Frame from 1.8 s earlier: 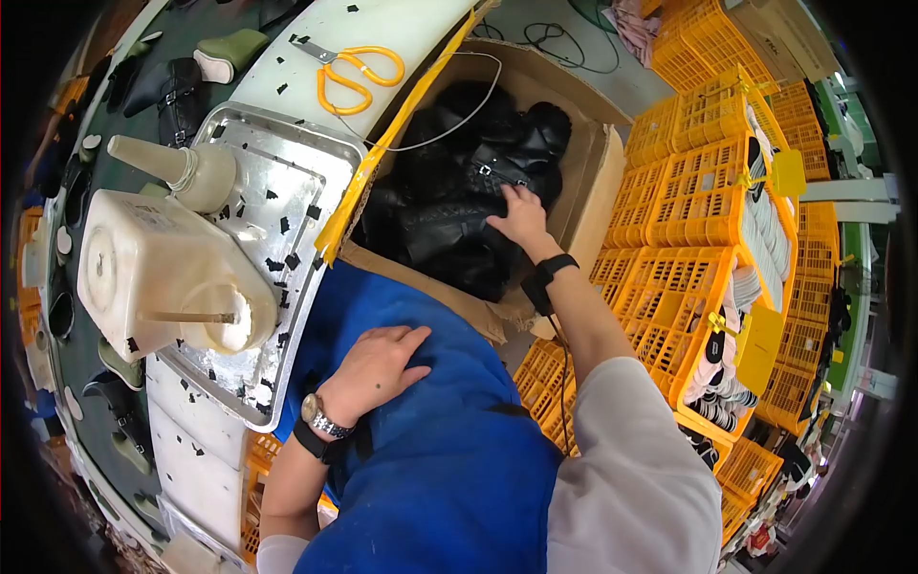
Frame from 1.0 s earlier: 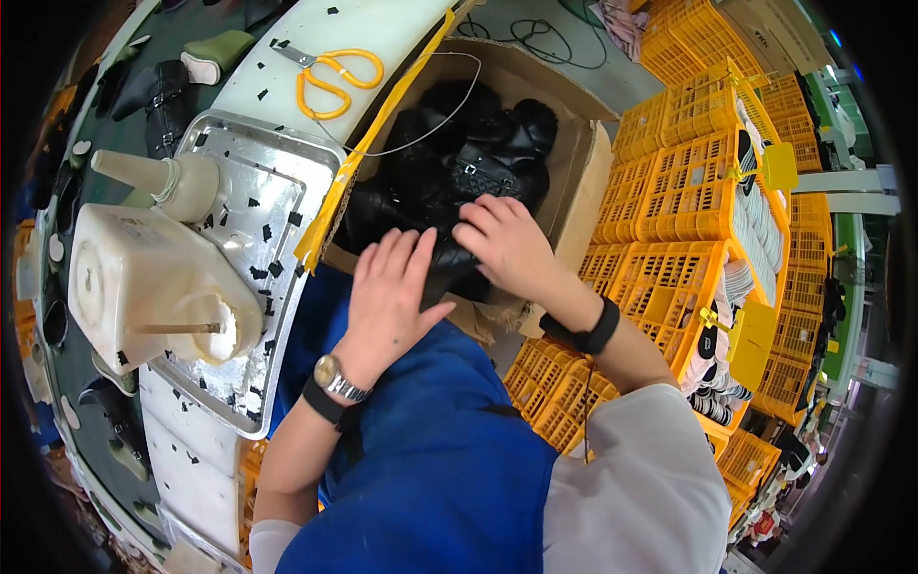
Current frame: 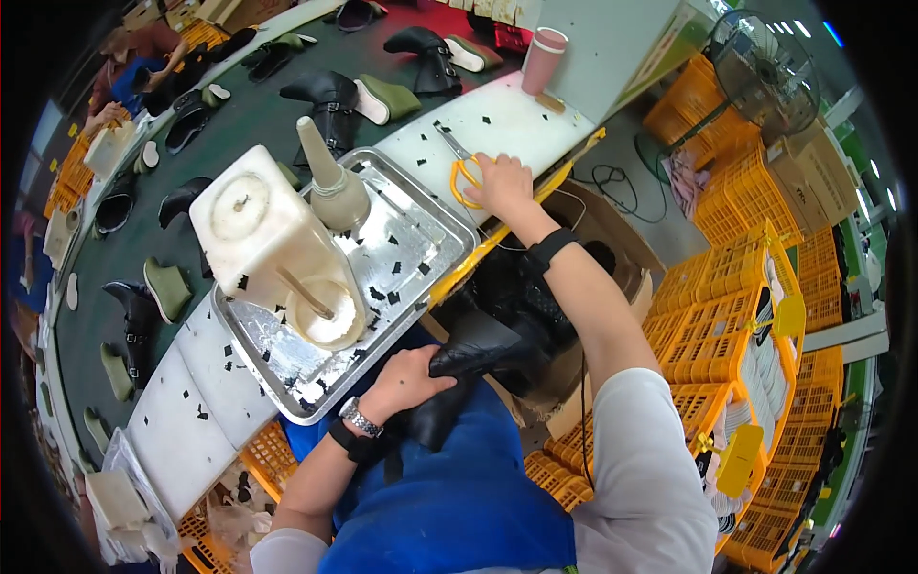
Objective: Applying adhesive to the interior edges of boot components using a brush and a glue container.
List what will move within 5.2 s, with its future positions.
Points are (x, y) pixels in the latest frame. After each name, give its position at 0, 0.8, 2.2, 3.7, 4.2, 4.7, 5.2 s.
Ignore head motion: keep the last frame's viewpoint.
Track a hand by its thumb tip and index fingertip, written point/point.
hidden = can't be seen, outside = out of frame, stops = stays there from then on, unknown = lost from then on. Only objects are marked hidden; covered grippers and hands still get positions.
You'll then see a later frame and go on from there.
yellow-handled scissors: (463, 165) (610, 372) (572, 397) (540, 213) (492, 188) stops
black buckled boot upper: (462, 366) (466, 356) (464, 368) (357, 378) (159, 401) (172, 415) (173, 420)
left hand: (454, 382)/(443, 360) (445, 378)/(438, 352) (444, 384)/(438, 354) (311, 442)/(294, 404) (171, 444)/(143, 419) (211, 462)/(175, 441) (362, 431)/(353, 406)
right hand: (473, 193)/(482, 162) (592, 395)/(592, 355) (560, 418)/(557, 389) (538, 225)/(541, 198) (538, 179)/(537, 163) (564, 301)/(558, 299) (561, 298)/(566, 288)

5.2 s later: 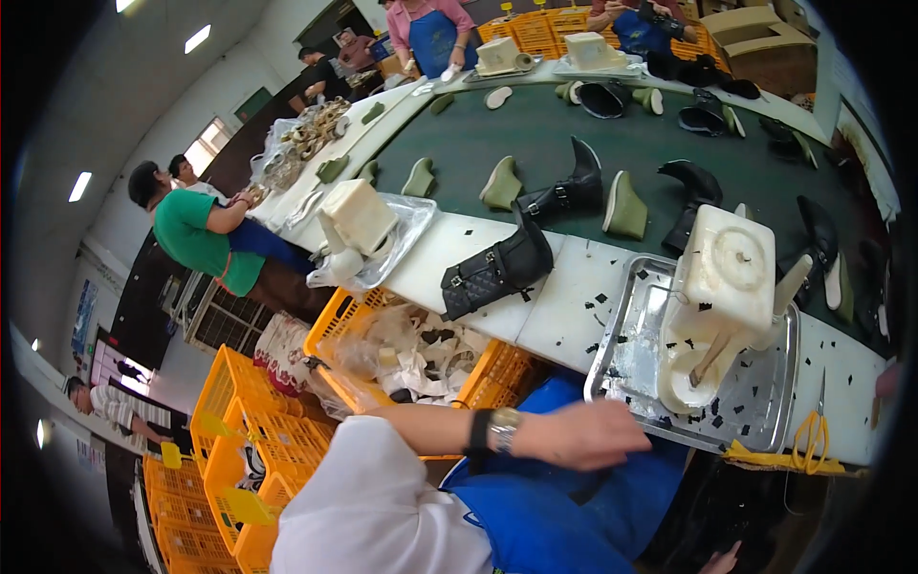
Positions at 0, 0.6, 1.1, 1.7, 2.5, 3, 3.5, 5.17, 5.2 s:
yellow-handled scissors: (813, 430) (813, 430) (813, 430) (828, 420) outside outside outside stops
black buckled boot upper: hidden (678, 549) (669, 490) (672, 489) (665, 493) stops
left hand: (618, 458)/(643, 444) (656, 523)/(701, 519) (651, 494)/(687, 467) (654, 491)/(685, 462) (657, 498)/(688, 475) (656, 504)/(687, 483) stops
right hand: (726, 544)/(735, 542) outside (810, 467)/(814, 458) (813, 451)/(840, 427) outside/(714, 566) outside/(708, 569) outside/(699, 573) outside outside

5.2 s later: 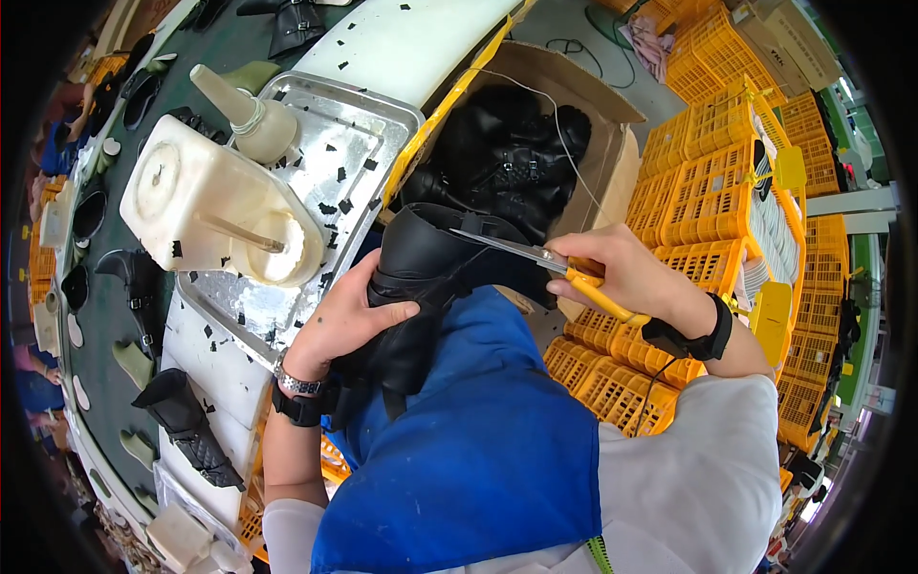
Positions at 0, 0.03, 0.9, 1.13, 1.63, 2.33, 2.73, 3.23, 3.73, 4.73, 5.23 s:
yellow-handled scissors: (567, 270) (566, 270) (410, 46) (400, 57) (405, 59) (405, 59) (405, 59) (405, 59) (400, 54) (543, 296) (539, 308)
black buckled boot upper: (423, 284) (423, 284) (131, 475) (144, 481) (183, 455) (183, 467) stops
black buckled boot upper: hidden hidden hidden hidden hidden (476, 205) (522, 205) (385, 317) (374, 337) stops
left hand: (419, 310)/(408, 255) (420, 310)/(408, 255) (165, 502)/(143, 500) (180, 497)/(159, 510) (195, 484)/(172, 476) (413, 332)/(416, 306) (503, 242)/(480, 214) (367, 340)/(341, 289) (358, 368)/(331, 321) stops
right hand: (558, 290)/(550, 257) (558, 289)/(551, 257) (410, 55)/(410, 35) (403, 59)/(405, 36) (582, 137)/(576, 127) (483, 154)/(488, 152) (548, 270)/(546, 253) (518, 82)/(498, 89) (410, 67)/(419, 39) (554, 314)/(513, 275) (527, 340)/(521, 304)

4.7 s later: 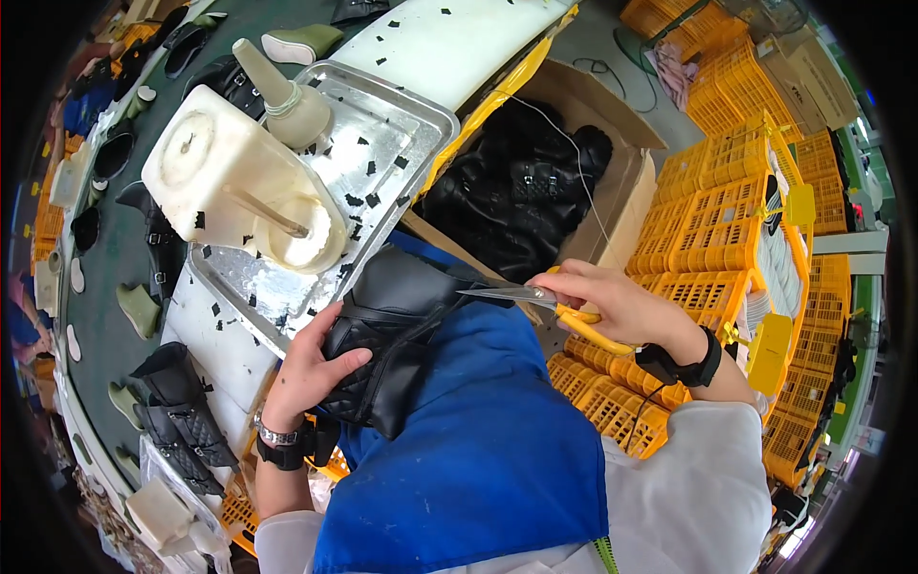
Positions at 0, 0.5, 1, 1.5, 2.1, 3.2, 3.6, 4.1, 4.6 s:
yellow-handled scissors: (559, 307) (555, 318) (555, 318) (589, 218) (435, 49) (423, 63) stops
black buckled boot upper: (390, 333) (395, 336) (396, 336) (395, 334) (130, 498) (155, 441) (163, 446) stops
black buckled boot upper: hidden hidden hidden hidden hidden hidden (492, 211) (574, 217) (510, 233)
left hand: (370, 356)/(348, 305) (368, 359)/(351, 308) (371, 360)/(355, 308) (367, 366)/(347, 309) (147, 517)/(139, 523) (185, 464)/(157, 460) (179, 451)/(153, 442) (528, 278)/(522, 260) (512, 292)/(514, 252)
right hand: (568, 325)/(533, 284) (542, 348)/(538, 312) (542, 338)/(531, 302) (586, 234)/(590, 204) (441, 47)/(438, 23) (540, 239)/(544, 231) (488, 225)/(504, 202) (581, 268)/(584, 266) (546, 356)/(538, 349)

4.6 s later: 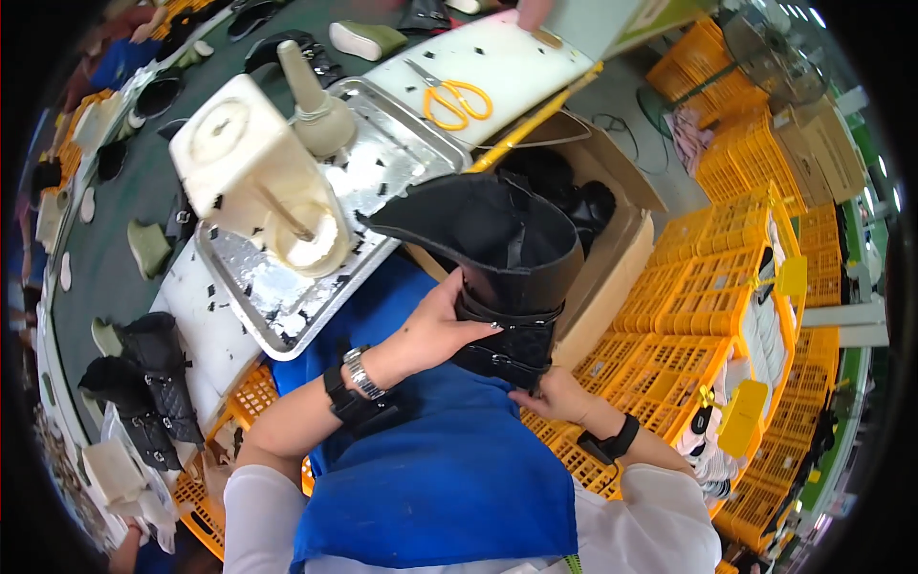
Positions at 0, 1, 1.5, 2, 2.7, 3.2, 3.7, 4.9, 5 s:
yellow-handled scissors: (449, 96) (462, 96) (645, 155) (566, 339) (533, 363) (512, 364) (557, 314) (463, 82) (470, 85)
black buckled boot upper: (502, 273) (453, 388) (466, 362) (397, 305) (401, 312) (399, 309) (410, 309) (254, 351) (248, 341)
left hand: (494, 327)/(502, 290) (401, 414)/(418, 362) (405, 399)/(413, 334) (362, 335)/(364, 282) (359, 342)/(353, 288) (352, 340)/(343, 287) (361, 343)/(351, 287) (238, 434)/(199, 387) (240, 430)/(197, 387)
right hand: (519, 395)/(513, 387) (469, 104)/(472, 80) (636, 129)/(630, 106) (554, 356)/(545, 307) (512, 385)/(519, 352) (499, 380)/(507, 348) (540, 335)/(542, 315) (468, 77)/(473, 67) (442, 118)/(431, 126)

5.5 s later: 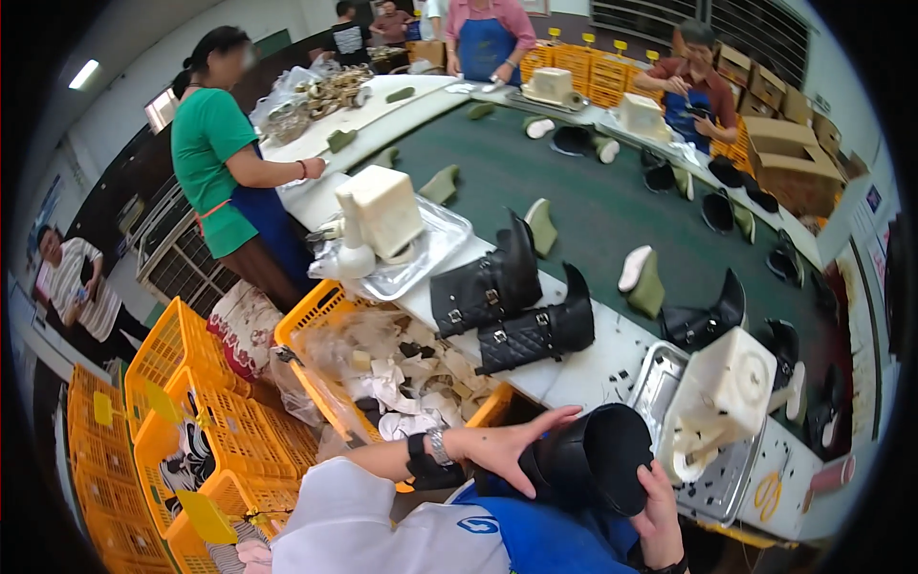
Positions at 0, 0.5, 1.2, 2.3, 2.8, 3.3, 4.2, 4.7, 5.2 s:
wooden glue brush: (703, 438) (706, 442) (711, 448) (734, 454) (732, 457) (759, 426) (765, 443) (754, 446) (736, 432)
black buckled boot upper: (588, 459) (617, 442) (611, 386) (621, 463) (623, 438) (659, 444) (636, 425) (635, 400) (629, 412)
left hand: (529, 499)/(578, 411) (571, 462)/(603, 396) (573, 402)/(583, 350) (580, 457)/(615, 420) (587, 443)/(606, 400) (625, 455)/(654, 400) (598, 427)/(605, 386) (590, 412)/(602, 368) (582, 419)/(602, 378)
right hand: (641, 469)/(634, 449) (673, 471)/(673, 451) (701, 449)/(709, 453) (718, 451)/(717, 445) (718, 455)/(716, 455) (748, 429)/(738, 437) (763, 433)/(752, 436) (752, 435)/(740, 438) (728, 422)/(723, 421)

